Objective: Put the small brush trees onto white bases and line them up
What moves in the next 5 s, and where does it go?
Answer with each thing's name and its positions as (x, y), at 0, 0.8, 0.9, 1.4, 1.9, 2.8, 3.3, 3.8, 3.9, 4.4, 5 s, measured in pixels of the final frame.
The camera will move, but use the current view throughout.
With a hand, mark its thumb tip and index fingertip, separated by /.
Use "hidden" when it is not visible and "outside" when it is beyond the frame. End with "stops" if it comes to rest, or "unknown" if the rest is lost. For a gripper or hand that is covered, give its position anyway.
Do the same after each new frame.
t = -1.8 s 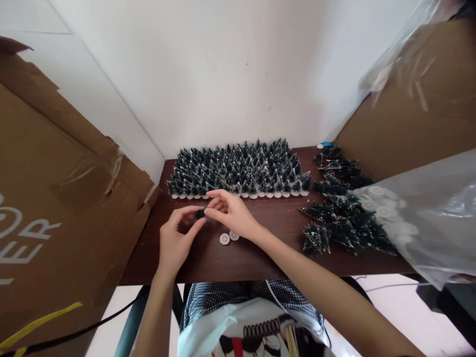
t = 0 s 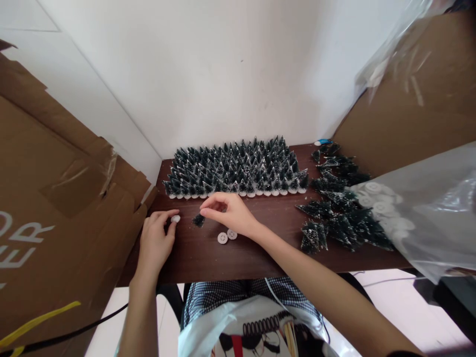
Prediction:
small green brush tree: (199, 220) (199, 222) (199, 223) (199, 223) (201, 210) (200, 209) (201, 210) (197, 212) (198, 211) (200, 213) (202, 211)
round white base: (176, 218) (177, 222) (183, 225) (182, 226) (190, 214) (192, 216) (190, 217) (188, 218) (189, 217) (193, 219) (198, 218)
left hand: (174, 219)/(178, 212) (179, 224)/(182, 214) (180, 226)/(184, 216) (184, 230)/(191, 218) (191, 220)/(187, 210) (193, 218)/(189, 210) (193, 219)/(186, 211) (191, 219)/(185, 211) (191, 219)/(185, 211) (196, 222)/(189, 214) (201, 223)/(185, 198)
right hand: (200, 212)/(200, 213) (200, 214)/(200, 215) (200, 215)/(199, 215) (200, 215)/(199, 214) (204, 203)/(205, 202) (205, 202)/(206, 202) (206, 204)/(207, 204) (202, 207)/(203, 207) (202, 208)/(203, 208) (202, 206)/(204, 208) (204, 212)/(203, 196)

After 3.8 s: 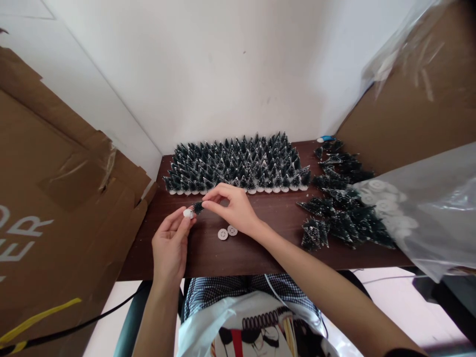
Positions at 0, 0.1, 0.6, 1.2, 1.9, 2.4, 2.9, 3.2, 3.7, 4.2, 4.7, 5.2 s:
small green brush tree: (197, 207) (197, 207) (200, 209) (201, 207) (200, 209) (170, 192) (164, 189) (164, 190) (164, 190) (164, 189) (167, 192) (167, 191)
round white base: (188, 213) (188, 213) (193, 215) (198, 214) (204, 217) (175, 201) (169, 198) stops
left hand: (191, 215)/(185, 207) (191, 215)/(185, 207) (196, 218)/(189, 210) (201, 219)/(184, 194) (205, 219)/(195, 193) (178, 202)/(166, 181) (171, 199)/(163, 180) (168, 199)/(162, 180) (171, 198)/(160, 180) (173, 197)/(157, 178) stops
right hand: (202, 203)/(203, 203) (202, 204)/(203, 203) (202, 202)/(204, 203) (204, 207)/(203, 192) (207, 206)/(201, 203) (206, 201)/(202, 197) (205, 204)/(200, 202) (207, 205)/(201, 206) (209, 206)/(201, 210) (209, 208)/(201, 213) (208, 211)/(201, 215) (207, 212)/(201, 214)

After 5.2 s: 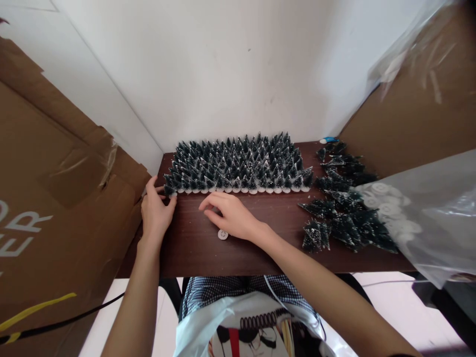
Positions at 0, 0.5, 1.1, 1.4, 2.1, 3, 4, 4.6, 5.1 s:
small green brush tree: hidden hidden hidden hidden (312, 234) (249, 215) (212, 196) (216, 197) (219, 199)
left hand: (175, 196)/(157, 176) (250, 213)/(261, 207) (299, 226)/(309, 227) (301, 225)/(310, 227) (302, 233)/(303, 231) (248, 194)/(261, 189) (217, 211)/(206, 193) (227, 238)/(228, 231) (226, 232)/(226, 226)
right hand: (207, 211)/(201, 213) (212, 206)/(205, 207) (210, 206)/(204, 209) (209, 208)/(203, 212) (208, 209)/(200, 215) (222, 186)/(215, 196) (217, 182)/(217, 187) (217, 182)/(220, 186) (217, 182)/(222, 189)

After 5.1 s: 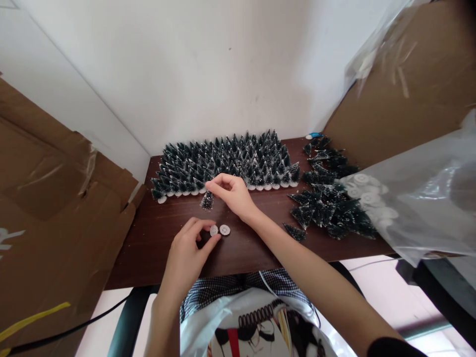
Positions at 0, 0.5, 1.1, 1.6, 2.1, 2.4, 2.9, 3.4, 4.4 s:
small green brush tree: (207, 200) (206, 197) (203, 199) (202, 199) (200, 201) (197, 203) (201, 210) (201, 212) (170, 198)
round white base: (213, 230) (193, 214) (195, 213) (194, 213) (193, 212) (192, 211) (203, 219) (206, 219) (174, 206)
left hand: (217, 232)/(217, 227) (197, 213)/(196, 207) (198, 212)/(199, 211) (197, 212)/(197, 212) (199, 212)/(195, 208) (198, 213)/(182, 201) (207, 220)/(185, 188) (207, 221)/(191, 191) (176, 208)/(167, 185)
right hand: (204, 183)/(210, 190) (208, 178)/(212, 185) (204, 183)/(206, 186) (204, 182)/(206, 186) (199, 187)/(207, 191) (197, 190)/(205, 195) (192, 200)/(195, 197) (191, 204)/(196, 197) (200, 200)/(196, 197)

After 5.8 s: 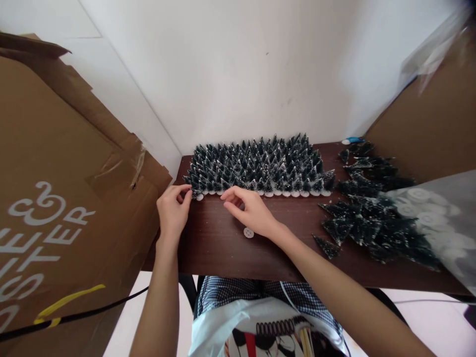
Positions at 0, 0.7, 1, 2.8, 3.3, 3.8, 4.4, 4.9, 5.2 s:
left hand: (190, 191)/(192, 187) (187, 191)/(180, 178) (199, 197)/(174, 178) (324, 229)/(340, 216) (349, 247)/(351, 210) (354, 249)/(356, 216) (316, 277)/(327, 251) (311, 301)/(338, 246) (310, 272)/(334, 235)
right hand: (226, 204)/(221, 202) (226, 206)/(220, 205) (225, 209)/(220, 208) (227, 206)/(220, 200) (225, 212)/(216, 210) (222, 217)/(214, 217) (230, 200)/(222, 201) (229, 197)/(222, 200) (231, 193)/(225, 195)

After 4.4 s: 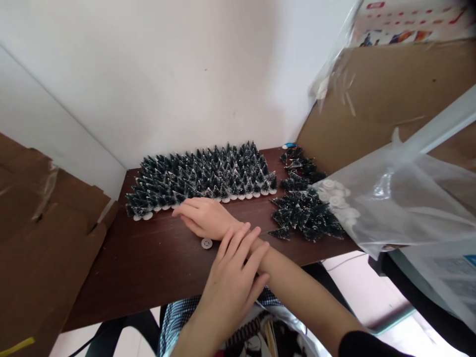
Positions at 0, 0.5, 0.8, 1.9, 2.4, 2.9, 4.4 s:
left hand: (265, 272)/(272, 246) (267, 295)/(279, 238) (266, 267)/(275, 230) (209, 259)/(218, 239) (202, 251)/(208, 233) (204, 251)/(204, 228) (207, 252)/(212, 233)

